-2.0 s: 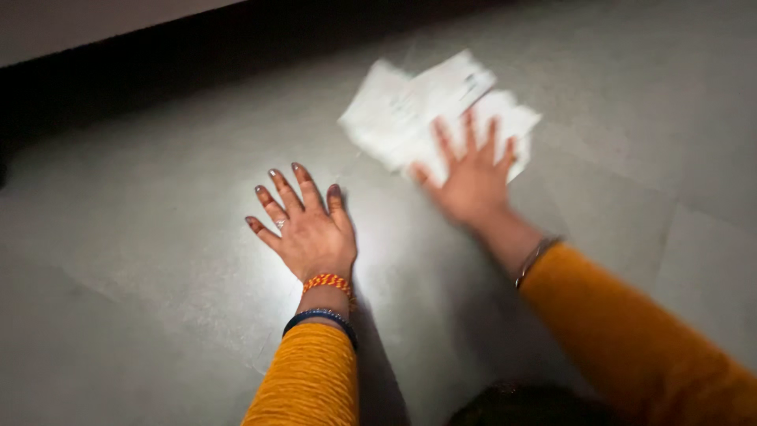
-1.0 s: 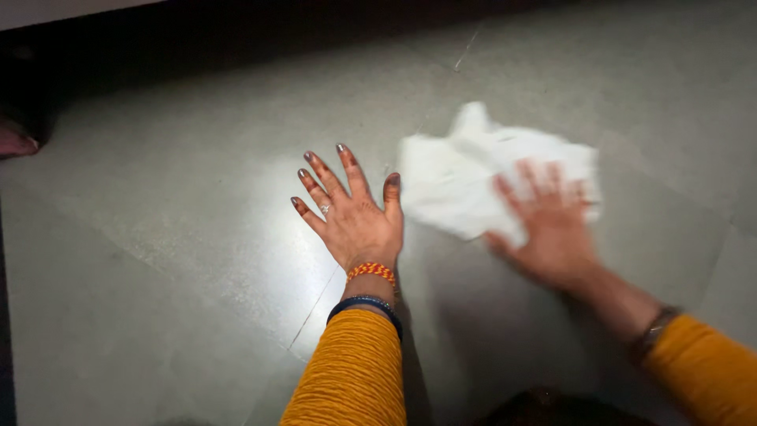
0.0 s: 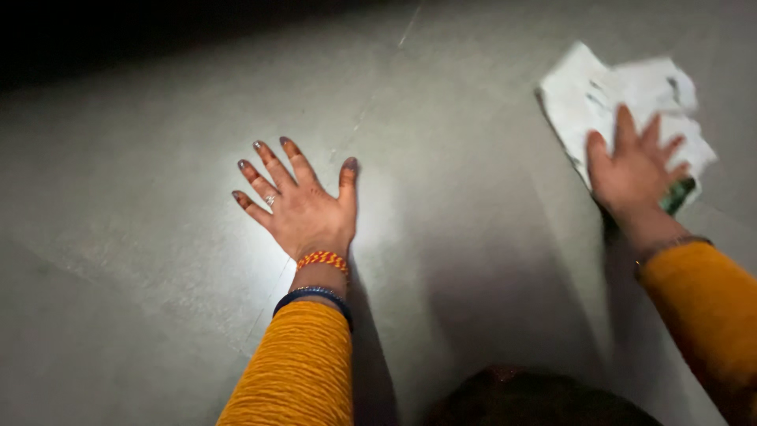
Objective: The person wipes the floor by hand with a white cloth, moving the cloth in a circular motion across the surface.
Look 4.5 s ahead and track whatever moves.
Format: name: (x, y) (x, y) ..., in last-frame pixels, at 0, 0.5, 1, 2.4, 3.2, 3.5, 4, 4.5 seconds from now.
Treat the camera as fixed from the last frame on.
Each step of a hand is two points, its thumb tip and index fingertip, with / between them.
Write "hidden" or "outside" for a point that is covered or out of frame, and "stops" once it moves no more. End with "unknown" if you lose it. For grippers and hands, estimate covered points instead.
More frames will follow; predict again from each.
white cloth with green print: (625, 124) (449, 254) (441, 158) (174, 148) outside outside outside outside
left hand: (349, 162)/(280, 141) (354, 157)/(283, 135) (357, 165)/(288, 142) outside/(53, 189) outside outside outside outside
right hand: (588, 138)/(625, 110) (452, 299)/(428, 244) (420, 199)/(433, 148) (184, 209)/(158, 157) (12, 280)/outside outside outside outside

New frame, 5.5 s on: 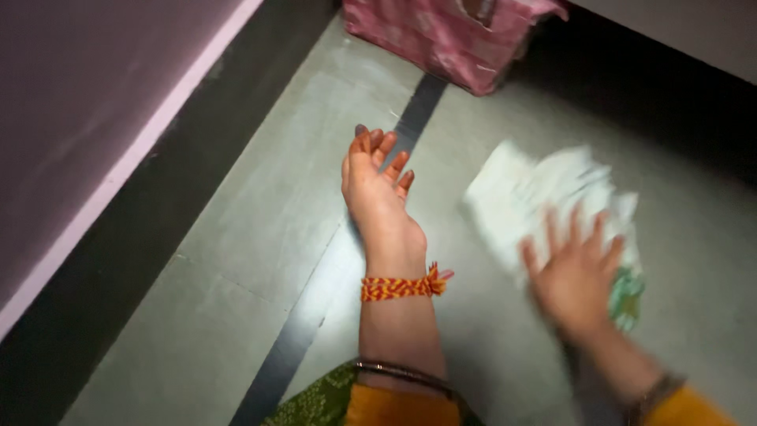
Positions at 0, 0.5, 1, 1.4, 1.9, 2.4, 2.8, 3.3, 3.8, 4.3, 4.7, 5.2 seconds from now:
white cloth with green print: (556, 219) (516, 195) (544, 388) (626, 319) outside outside outside (549, 363) outside outside outside outside
left hand: (361, 130)/(379, 131) (423, 131)/(431, 133) (456, 139)/(461, 141) (544, 193)/(543, 193) (582, 345)/(610, 348) (538, 298)/(552, 292) (532, 290)/(551, 286) (542, 294)/(558, 290) (551, 292)/(566, 290) stops
right hand: (515, 249)/(536, 207) (494, 230)/(515, 182) (518, 405)/(551, 354) (584, 351)/(616, 296) outside outside outside (509, 423)/(502, 374) outside outside outside outside

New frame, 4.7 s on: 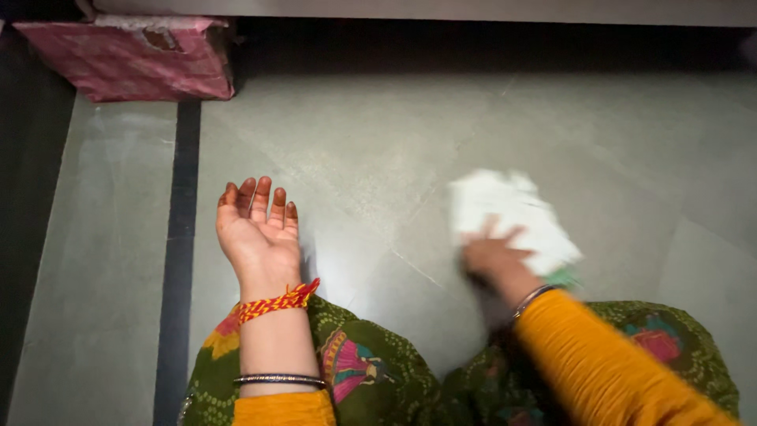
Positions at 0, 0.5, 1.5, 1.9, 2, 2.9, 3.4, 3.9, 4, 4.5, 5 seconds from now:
white cloth with green print: (511, 225) (491, 209) (524, 187) (266, 172) (185, 234) (105, 278) (380, 169) (426, 230) (426, 261) (365, 219) (399, 283)
left hand: (229, 187)/(249, 184) (228, 185)/(248, 183) (195, 191)/(213, 187) (169, 194)/(192, 183) (164, 193)/(188, 179) (107, 202)/(128, 179) (115, 205)/(147, 180) (126, 200)/(162, 183) (126, 198)/(162, 182) (136, 193)/(172, 178) (157, 190)/(190, 180)
right hand: (462, 248)/(473, 232) (480, 234)/(501, 212) (508, 218)/(537, 203) (287, 227)/(282, 201) (238, 244)/(231, 218) (184, 243)/(133, 250) (356, 212)/(374, 187) (391, 230)/(419, 226) (392, 269)/(419, 266) (323, 232)/(360, 206) (386, 287)/(387, 276)

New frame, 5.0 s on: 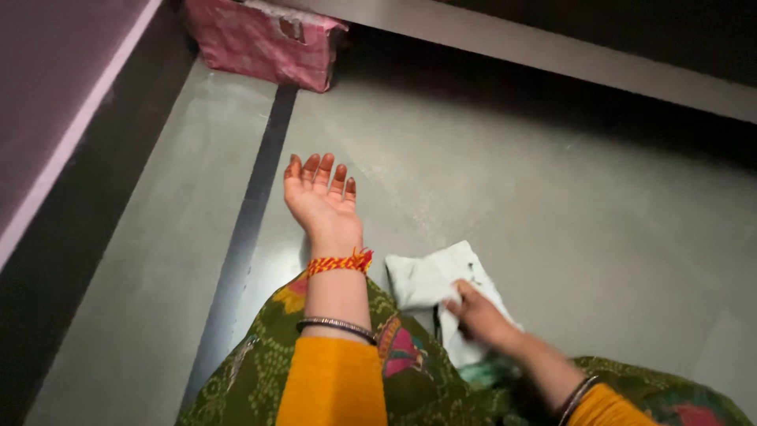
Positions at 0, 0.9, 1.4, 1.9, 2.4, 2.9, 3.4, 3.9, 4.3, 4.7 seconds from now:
white cloth with green print: (455, 298) (402, 250) (461, 209) (418, 225) (570, 280) (643, 322) (691, 375) (561, 300) (611, 337) (564, 367)
left hand: (292, 163)/(313, 161) (299, 156)/(320, 155) (287, 155)/(308, 154) (317, 160)/(333, 162) (386, 189)/(373, 182) (487, 235)/(466, 202) (546, 289)/(539, 245) (606, 273)/(615, 195) (592, 269)/(587, 213) (534, 284)/(510, 248)
right hand: (443, 298)/(444, 290) (393, 295)/(380, 262) (429, 230)/(441, 199) (401, 263)/(398, 226) (553, 302)/(555, 262) (596, 322)/(630, 305) (627, 340)/(663, 335) (554, 337)/(548, 334) (563, 344)/(564, 348) (559, 410)/(550, 372)

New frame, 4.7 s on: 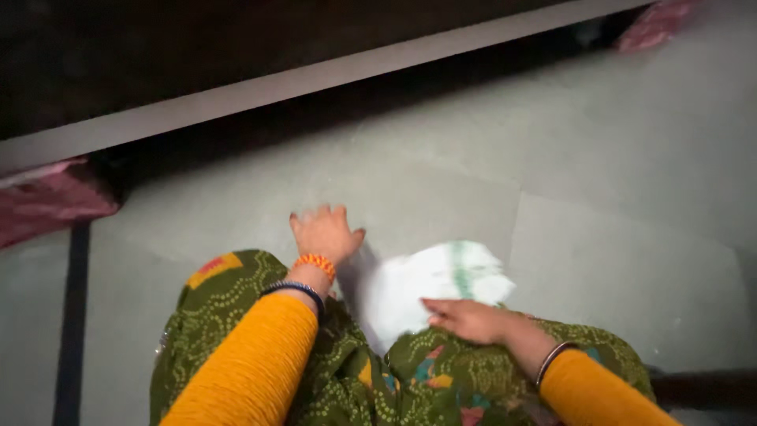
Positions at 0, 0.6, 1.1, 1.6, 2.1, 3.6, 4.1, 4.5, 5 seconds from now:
white cloth with green print: (432, 286) (605, 292) (406, 167) (504, 129) (405, 148) (482, 259) (433, 279) (471, 263) (505, 248)
left hand: (363, 234)/(341, 217) (378, 201)/(341, 183) (378, 197)/(347, 180) (372, 199)/(341, 179) (372, 190)/(337, 168) (410, 212)/(381, 188) (336, 189)/(343, 190) (341, 180)/(349, 184) (332, 185)/(340, 190)
right hand: (435, 318)/(429, 297) (586, 259)/(615, 270) (388, 188)/(395, 167) (461, 139)/(471, 122) (389, 184)/(389, 164) (449, 291)/(447, 262) (441, 323)/(430, 290) (454, 311)/(456, 290) (484, 277)/(482, 248)

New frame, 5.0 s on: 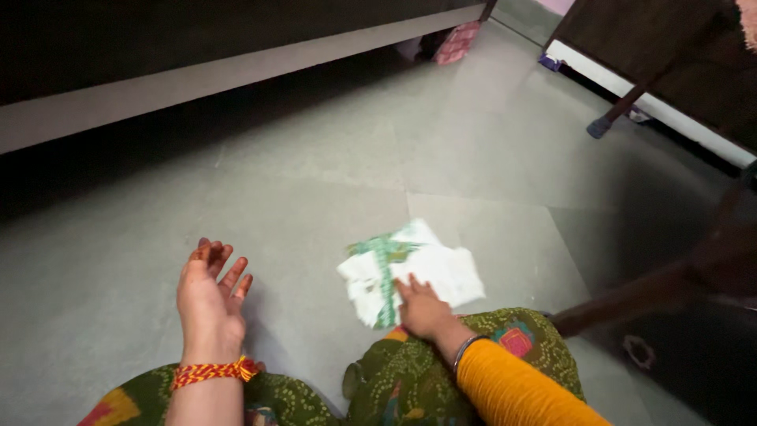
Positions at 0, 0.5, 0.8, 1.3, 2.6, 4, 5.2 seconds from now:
white cloth with green print: (410, 272) (292, 312) (434, 266) (322, 266) (355, 227) (298, 306) (402, 220)
left hand: (203, 244)/(215, 246) (213, 239)/(221, 238) (218, 233)/(229, 235) (201, 235)/(215, 236) (134, 237)/(158, 234) (113, 253)/(127, 247) (310, 243)/(299, 226)
right hand: (396, 307)/(388, 275) (317, 354)/(298, 325) (406, 301)/(418, 276) (337, 307)/(338, 274) (327, 254)/(340, 232) (297, 377)/(290, 330) (395, 248)/(408, 220)

